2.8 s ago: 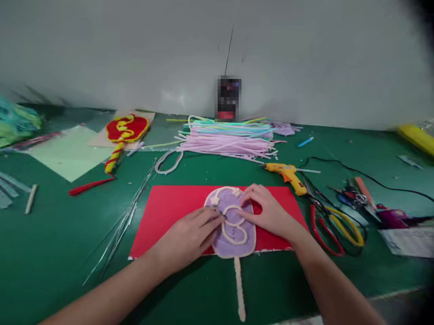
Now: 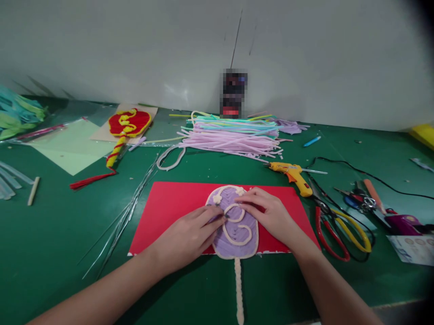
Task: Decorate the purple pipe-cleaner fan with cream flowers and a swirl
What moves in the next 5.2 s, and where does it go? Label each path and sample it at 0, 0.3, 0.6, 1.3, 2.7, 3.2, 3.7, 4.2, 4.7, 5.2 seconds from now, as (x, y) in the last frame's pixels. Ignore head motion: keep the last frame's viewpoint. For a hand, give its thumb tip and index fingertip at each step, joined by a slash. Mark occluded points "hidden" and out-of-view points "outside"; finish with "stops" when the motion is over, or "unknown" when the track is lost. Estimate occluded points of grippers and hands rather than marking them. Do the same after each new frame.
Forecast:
cream pipe cleaner: (235, 221) (234, 222) (234, 222) (234, 224) (237, 229) (235, 230) stops
left hand: (217, 231)/(226, 222) (217, 232)/(228, 222) (216, 232)/(226, 222) (223, 236)/(229, 226) (223, 239)/(228, 225) (221, 238)/(228, 225) (221, 239)/(229, 225) (210, 227)/(228, 224) stops
right hand: (244, 205)/(236, 202) (243, 231)/(243, 226) (243, 228)/(243, 227) (241, 235)/(242, 235) (249, 234)/(256, 239) (239, 242)/(243, 243) (229, 245)/(234, 244) (228, 240)/(227, 241) (226, 239)/(227, 241) (226, 240)/(231, 243)

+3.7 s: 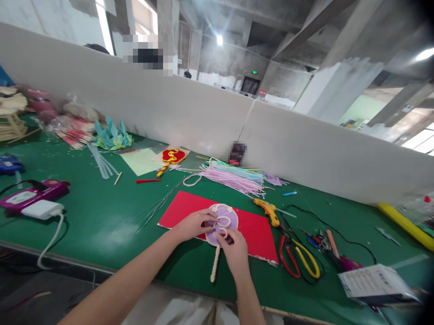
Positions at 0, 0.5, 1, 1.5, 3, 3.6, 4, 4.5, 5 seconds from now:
cream pipe cleaner: (222, 227) (223, 227) (222, 226) (222, 226) (237, 197) (227, 203) (220, 209) (201, 207) (219, 200)
left hand: (213, 230)/(220, 223) (209, 221)/(220, 223) (209, 223)/(220, 224) (209, 223)/(220, 223) (218, 197)/(216, 199) (226, 207)/(226, 205) (217, 198)/(215, 196) (185, 185)/(188, 181) (209, 194)/(210, 186)
right hand: (218, 235)/(221, 238) (217, 232)/(217, 235) (217, 232)/(217, 235) (216, 232)/(219, 238) (238, 201)/(238, 204) (229, 205)/(228, 208) (224, 212)/(223, 213) (227, 210)/(230, 214) (228, 206)/(226, 208)

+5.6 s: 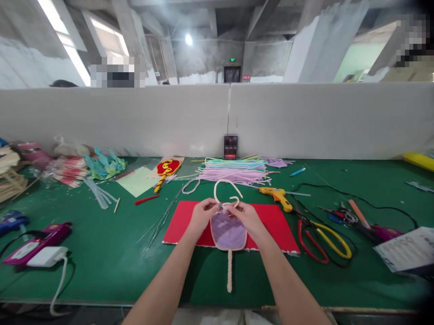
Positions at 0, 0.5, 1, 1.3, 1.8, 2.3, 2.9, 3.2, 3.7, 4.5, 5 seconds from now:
cream pipe cleaner: (218, 200) (219, 193) (221, 191) (224, 196) (228, 196) (230, 202) (223, 195) (215, 193) (219, 191) (216, 192) (209, 198)
left hand: (220, 205)/(219, 206) (224, 209)/(222, 209) (226, 210)/(224, 212) (227, 211)/(225, 212) (226, 208)/(225, 209) (226, 210)/(225, 211) (226, 211)/(224, 208) (222, 206)/(220, 206) (225, 207)/(224, 207) (224, 205)/(225, 216) (223, 204)/(224, 212)

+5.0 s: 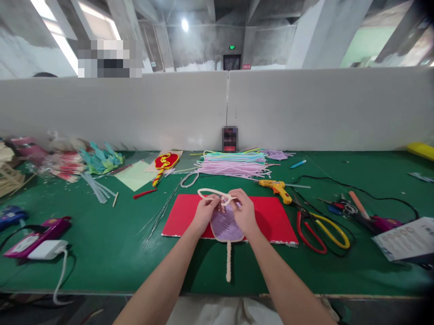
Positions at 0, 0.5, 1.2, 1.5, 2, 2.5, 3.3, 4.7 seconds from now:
cream pipe cleaner: (207, 191) (209, 184) (221, 185) (225, 183) (235, 193) (234, 198) (232, 207) (227, 207)
left hand: (221, 197)/(222, 205) (218, 196)/(218, 196) (224, 199)/(222, 204) (222, 198)/(222, 198) (223, 200)/(225, 197) (223, 201)/(222, 194) (218, 199)/(222, 191) (217, 197)/(216, 197)

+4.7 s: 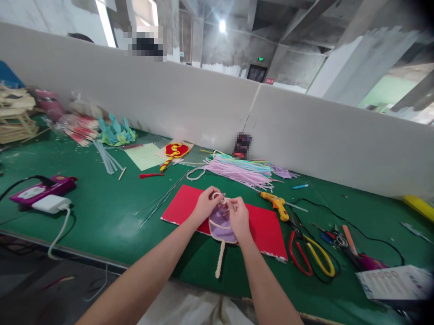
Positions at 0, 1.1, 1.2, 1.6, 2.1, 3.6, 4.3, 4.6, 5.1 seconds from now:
cream pipe cleaner: (229, 208) (226, 205) (226, 205) (231, 208) (233, 213) (232, 212) (236, 215) (241, 206) (232, 194)
left hand: (223, 196)/(221, 196) (221, 196)/(221, 200) (221, 195)/(221, 199) (226, 200)/(226, 201) (224, 202)/(225, 202) (225, 203)/(229, 204) (222, 193)/(230, 202) (232, 210)/(233, 208) (210, 184)/(212, 186)
right hand: (228, 200)/(229, 203) (225, 202)/(227, 206) (226, 202)/(228, 206) (230, 200)/(231, 202) (230, 201)/(230, 204) (230, 200)/(229, 204) (239, 195)/(238, 199) (248, 194)/(245, 195) (251, 195)/(248, 195)

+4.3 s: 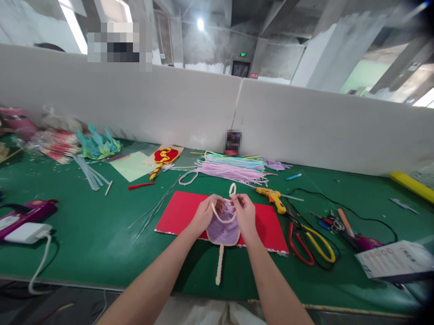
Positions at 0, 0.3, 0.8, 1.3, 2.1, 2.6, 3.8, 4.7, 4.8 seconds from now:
cream pipe cleaner: (233, 217) (237, 206) (227, 195) (231, 200) (222, 217) (210, 212) (208, 213) (226, 219) (226, 219)
left hand: (216, 196)/(225, 204) (228, 212)/(229, 210) (202, 188)/(205, 189) (208, 193)/(208, 187) (224, 202)/(221, 203) (222, 202)/(220, 203) (223, 203)/(220, 207) (229, 199)/(227, 201) (229, 200)/(228, 203)
right hand: (234, 196)/(233, 199) (242, 193)/(240, 194) (246, 194)/(243, 194) (248, 193)/(246, 193) (225, 200)/(224, 200) (225, 200)/(224, 202) (228, 198)/(228, 201) (232, 190)/(233, 195) (232, 190)/(233, 195)

